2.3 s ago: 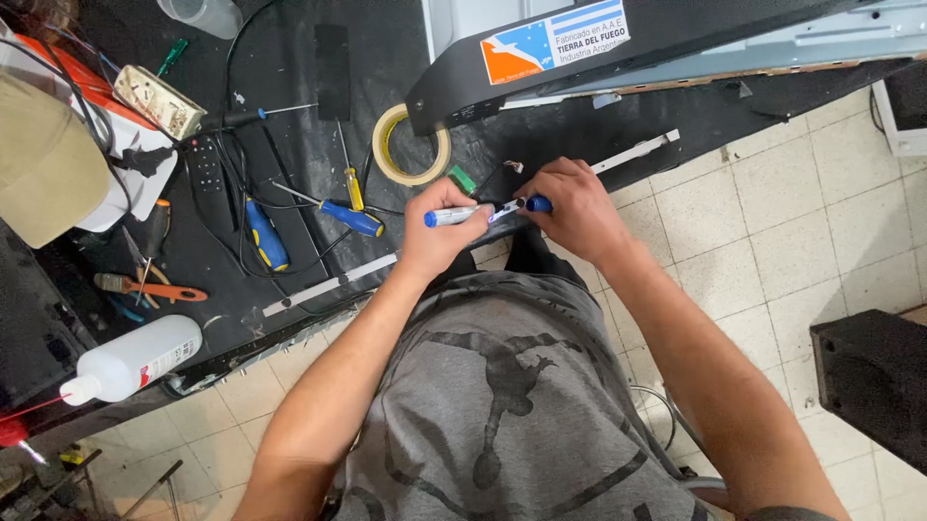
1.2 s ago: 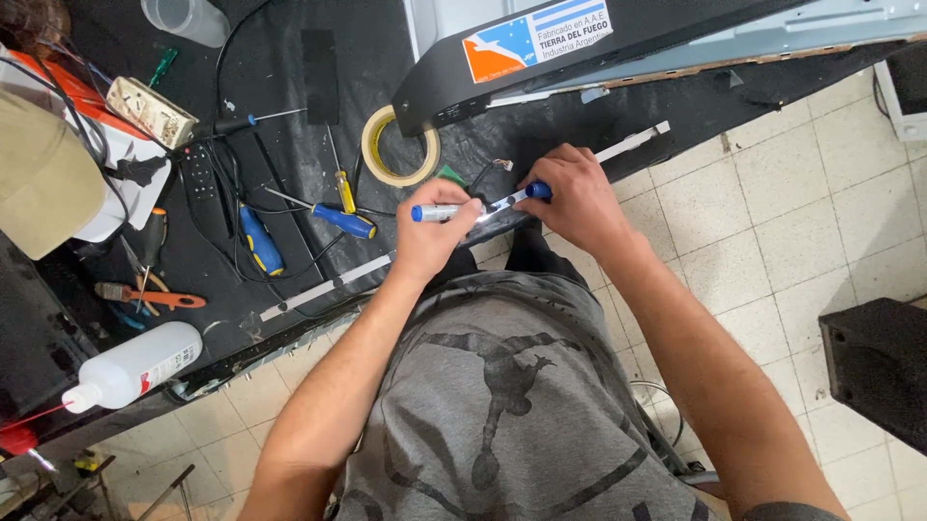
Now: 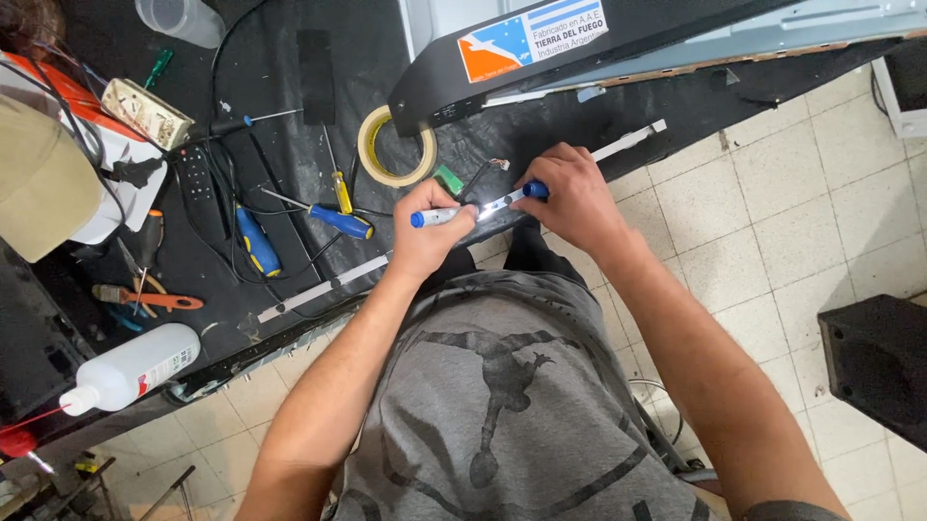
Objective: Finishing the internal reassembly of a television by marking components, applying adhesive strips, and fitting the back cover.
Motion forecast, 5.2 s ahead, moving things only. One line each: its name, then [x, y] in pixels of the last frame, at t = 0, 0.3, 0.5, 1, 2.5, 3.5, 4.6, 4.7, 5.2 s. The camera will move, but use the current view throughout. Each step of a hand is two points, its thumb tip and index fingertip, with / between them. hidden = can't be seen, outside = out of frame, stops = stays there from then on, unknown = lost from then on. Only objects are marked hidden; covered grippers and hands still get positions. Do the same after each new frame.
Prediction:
white marker with blue end: [439, 217] [442, 216] [444, 217] [450, 219] [442, 209] [480, 203] [483, 198] stops
blue marker cap: [535, 190] [535, 190] [535, 190] [535, 189] [535, 190] [567, 179] stops
left hand: [470, 208]/[454, 207] [474, 209]/[458, 208] [474, 208]/[459, 206] [482, 212]/[465, 208] [476, 199]/[461, 197] [509, 200]/[495, 196] [518, 195]/[502, 189] stops
right hand: [516, 208]/[526, 187] [515, 208]/[523, 187] [515, 207]/[525, 186] [516, 209]/[527, 187] [516, 208]/[525, 186] [550, 193]/[553, 170] stops

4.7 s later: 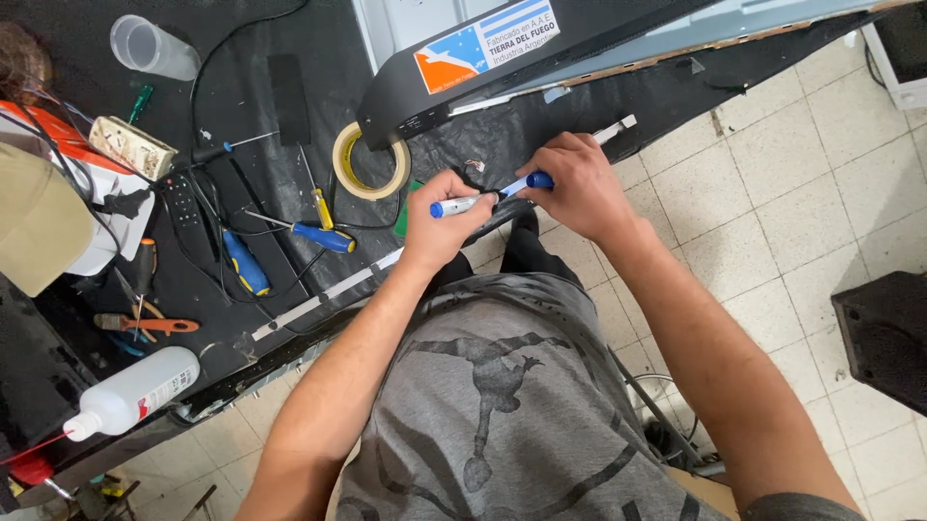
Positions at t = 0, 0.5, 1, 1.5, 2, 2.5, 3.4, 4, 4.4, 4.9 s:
white marker with blue end: [459, 205] [461, 202] [465, 206] [428, 206] [402, 257] [440, 247] [363, 210] [279, 171] stops
blue marker cap: [539, 181] [538, 181] [538, 180] [539, 181] [542, 196] [515, 227] [408, 188] [262, 132] stops
roll of masking tape: [371, 161] [371, 161] [371, 161] [371, 161] [371, 161] [371, 161] [371, 161] [371, 161] [371, 161] [337, 212]
bundle of white LED strips: [458, 221] [458, 221] [458, 222] [458, 221] [447, 232] [436, 242] stops
left hand: [490, 200]/[475, 196] [491, 196]/[477, 192] [494, 200]/[480, 194] [457, 193]/[443, 191] [405, 254]/[406, 239] [441, 251]/[432, 241] [340, 218]/[339, 209] [218, 295]/[234, 318] [273, 284]/[268, 278] [355, 245]/[350, 241]
right hand: [521, 195]/[525, 173] [520, 194]/[525, 172] [521, 195]/[526, 173] [522, 195]/[525, 174] [508, 207]/[528, 190] [489, 236]/[504, 223] [423, 239]/[427, 183] [410, 260]/[406, 244] [388, 269]/[382, 257] [445, 261]/[447, 239]

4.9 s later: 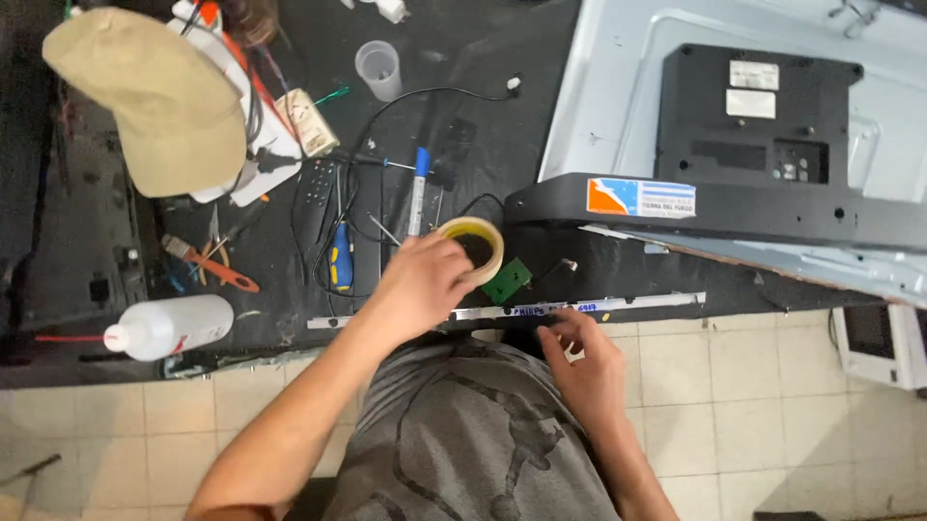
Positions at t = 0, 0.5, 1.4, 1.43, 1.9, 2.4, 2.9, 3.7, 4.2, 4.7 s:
roll of masking tape: [468, 250] [498, 295] [532, 299] [532, 298] [527, 302] [528, 343] [497, 283] [459, 215] stops
bundle of white LED strips: [507, 311] [507, 311] [507, 311] [507, 311] [507, 311] [507, 311] [507, 311] [507, 311] [506, 306] [526, 322]
piece of masking tape: hidden hidden hidden hidden hidden [569, 353] [627, 366] [690, 381] [671, 371] [678, 325]
left hand: [475, 284]/[467, 278] [455, 266]/[507, 276] [526, 375]/[551, 286] [526, 374]/[551, 285] [526, 354]/[554, 283] [545, 360]/[539, 338] [601, 411]/[576, 410] [485, 246]/[499, 199] [579, 316]/[576, 300] [604, 337]/[600, 317]
right hand: [544, 331]/[557, 315] [488, 327]/[495, 303] [544, 335]/[556, 324] [544, 336]/[555, 326] [541, 340]/[551, 343] [600, 349]/[604, 353] [600, 427]/[606, 386] [689, 373]/[690, 350] [674, 369]/[726, 316] [676, 324]/[715, 331]

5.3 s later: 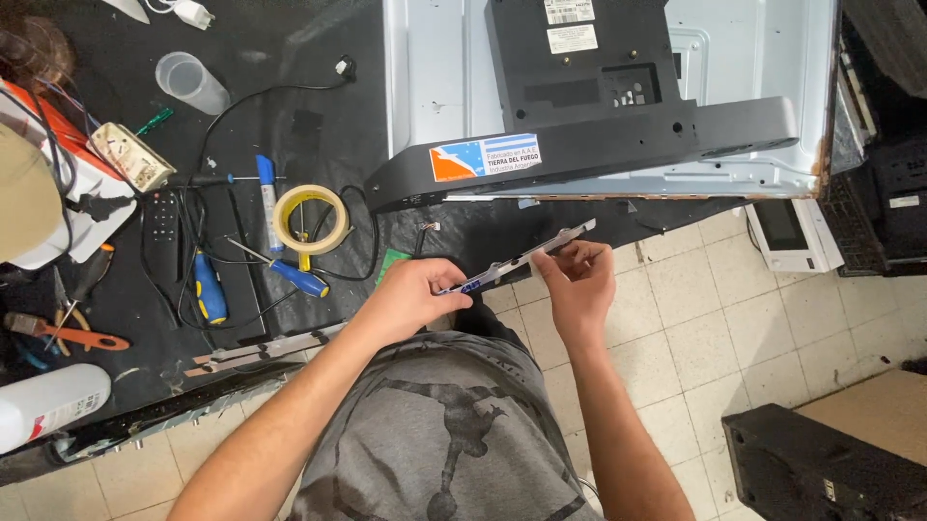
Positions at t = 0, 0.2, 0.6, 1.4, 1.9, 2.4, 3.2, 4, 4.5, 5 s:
bundle of white LED strips: [403, 307] [388, 311] [389, 324] [377, 330] [378, 331] [383, 334] [403, 345] [400, 341] [398, 350] [391, 385]
piece of masking tape: [537, 263] [529, 267] [526, 282] [511, 261] [515, 266] [512, 267] [508, 268] [485, 255] [487, 278] [490, 334]
left hand: [469, 304]/[467, 282] [463, 305]/[461, 282] [450, 318]/[450, 296] [445, 314]/[454, 271] [437, 307]/[452, 284] [437, 321]/[450, 289] [436, 315]/[458, 304] [422, 305]/[445, 323] [418, 322]/[443, 329] [416, 364]/[406, 398]
right hand: [537, 260]/[571, 260] [529, 253]/[570, 245] [521, 256]/[515, 255] [517, 265]/[517, 266] [512, 270]/[518, 277] [509, 277]/[518, 276] [514, 284]/[522, 273] [487, 263]/[488, 263] [496, 289]/[473, 272] [492, 355]/[490, 344]

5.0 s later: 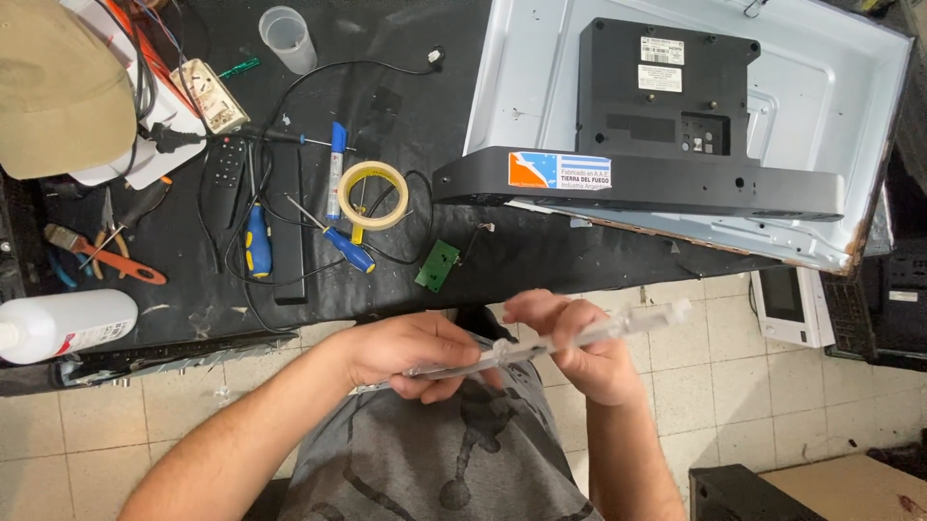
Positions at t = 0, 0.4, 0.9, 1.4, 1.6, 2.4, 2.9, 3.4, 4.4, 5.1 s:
roll of masking tape: [372, 195] [372, 195] [372, 195] [372, 195] [375, 201] [340, 350] [314, 330] [287, 310] [156, 222] [156, 222]
bundle of white LED strips: [435, 370] [391, 341] [439, 271] [440, 270] [435, 270] [435, 270] [435, 270] [435, 270] [435, 270] [444, 270]
piece of masking tape: [565, 339] [556, 299] [570, 270] [568, 266] stops
piece of masking tape: hidden hidden hidden hidden hidden [375, 304] [419, 296] [456, 289] [290, 329] [258, 344]
left hand: [480, 353]/[467, 385] [490, 322]/[493, 311] [450, 271]/[468, 260] [387, 235]/[384, 210] [380, 229]/[378, 222] [355, 339]/[363, 314] [395, 344]/[391, 354] [349, 341]/[346, 338] [282, 328]/[286, 325] [248, 333]/[263, 339]
right hand: [559, 359]/[556, 349] [554, 286]/[542, 284] [586, 257]/[572, 269] [558, 273]/[553, 286] [492, 279]/[503, 256] [397, 266]/[393, 267] [375, 363]/[373, 321] [460, 284]/[460, 299] [311, 308]/[309, 246] [310, 299]/[294, 294]

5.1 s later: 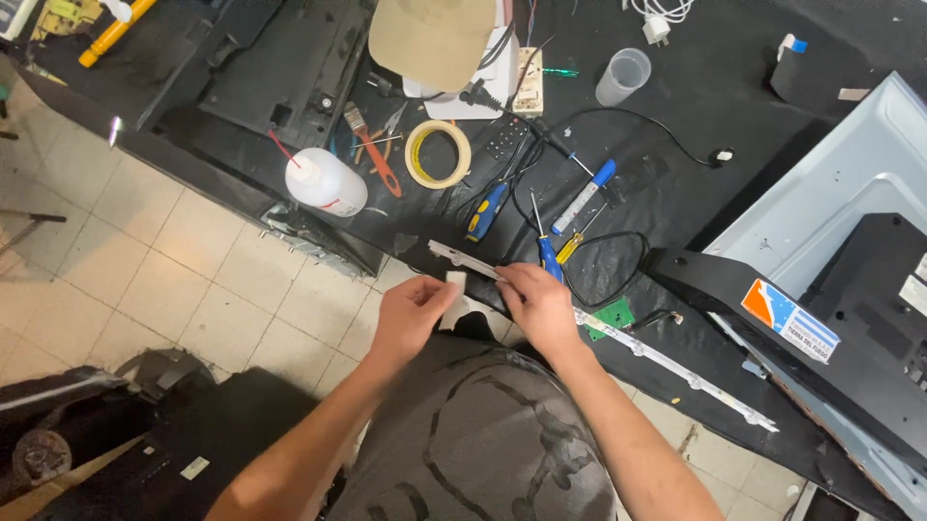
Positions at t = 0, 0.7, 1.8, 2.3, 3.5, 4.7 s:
bundle of white LED strips: [603, 327] [600, 329] [592, 346] [589, 349] [600, 349] [594, 360]
piece of masking tape: [453, 295] [484, 285] [481, 307] [482, 288] [485, 299] hidden
left hand: [458, 284]/[454, 293] [492, 275]/[477, 292] [481, 283]/[479, 301] [481, 277]/[481, 275] [470, 306]/[490, 324] [479, 311]/[467, 314]
right hand: [499, 283]/[492, 272] [511, 288]/[505, 271] [505, 316]/[499, 299] [501, 318]/[495, 302] [514, 303]/[510, 287] [501, 318]/[497, 302]

